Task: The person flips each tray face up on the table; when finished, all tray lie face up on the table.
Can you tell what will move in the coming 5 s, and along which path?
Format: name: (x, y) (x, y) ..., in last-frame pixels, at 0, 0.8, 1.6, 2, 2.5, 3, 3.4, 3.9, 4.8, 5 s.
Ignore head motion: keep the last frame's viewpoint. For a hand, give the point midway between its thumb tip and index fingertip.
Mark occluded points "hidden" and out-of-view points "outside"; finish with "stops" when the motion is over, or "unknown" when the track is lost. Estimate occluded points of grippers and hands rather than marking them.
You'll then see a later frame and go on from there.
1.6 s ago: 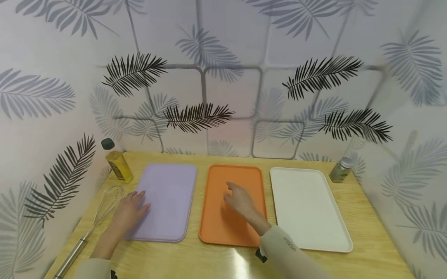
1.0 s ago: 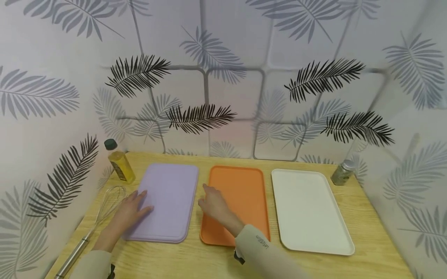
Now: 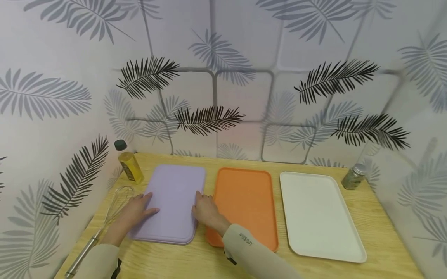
purple plastic tray: (172, 201) (172, 203) (172, 203) (173, 203) (174, 202) (175, 200) (177, 198) (179, 196) (181, 194) (181, 192)
left hand: (161, 197) (161, 199) (162, 199) (163, 200) (163, 209) (163, 222) (165, 223) (169, 222) (175, 221) (177, 219)
right hand: (200, 194) (199, 199) (203, 196) (202, 193) (204, 186) (204, 183) (205, 181) (204, 177) (201, 168) (199, 166)

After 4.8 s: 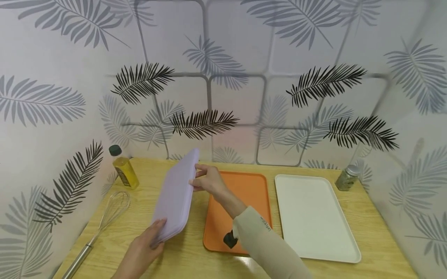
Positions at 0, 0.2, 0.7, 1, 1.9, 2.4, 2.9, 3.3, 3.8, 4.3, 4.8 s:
purple plastic tray: (176, 197) (177, 195) (180, 191) (180, 192) (177, 195) (173, 196) (170, 196) (169, 195) (165, 198) (165, 196) (168, 197)
left hand: (170, 224) (172, 222) (178, 212) (180, 212) (171, 211) (161, 209) (153, 208) (148, 206) (139, 206) (134, 204) (137, 210)
right hand: (196, 171) (194, 169) (191, 164) (190, 163) (190, 162) (197, 188) (197, 194) (197, 196) (199, 196) (201, 194) (205, 191)

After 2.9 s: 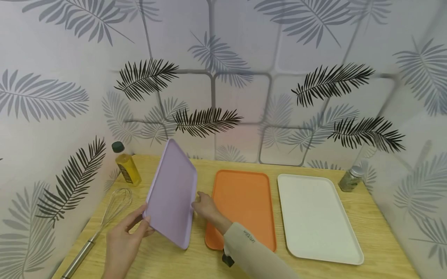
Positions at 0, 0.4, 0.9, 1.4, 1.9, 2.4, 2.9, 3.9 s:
left hand: (156, 206) (151, 204) (141, 204) (137, 202) (139, 208) (139, 217) (139, 220) unknown
right hand: (199, 192) (200, 194) (201, 195) (203, 193) (208, 190) stops

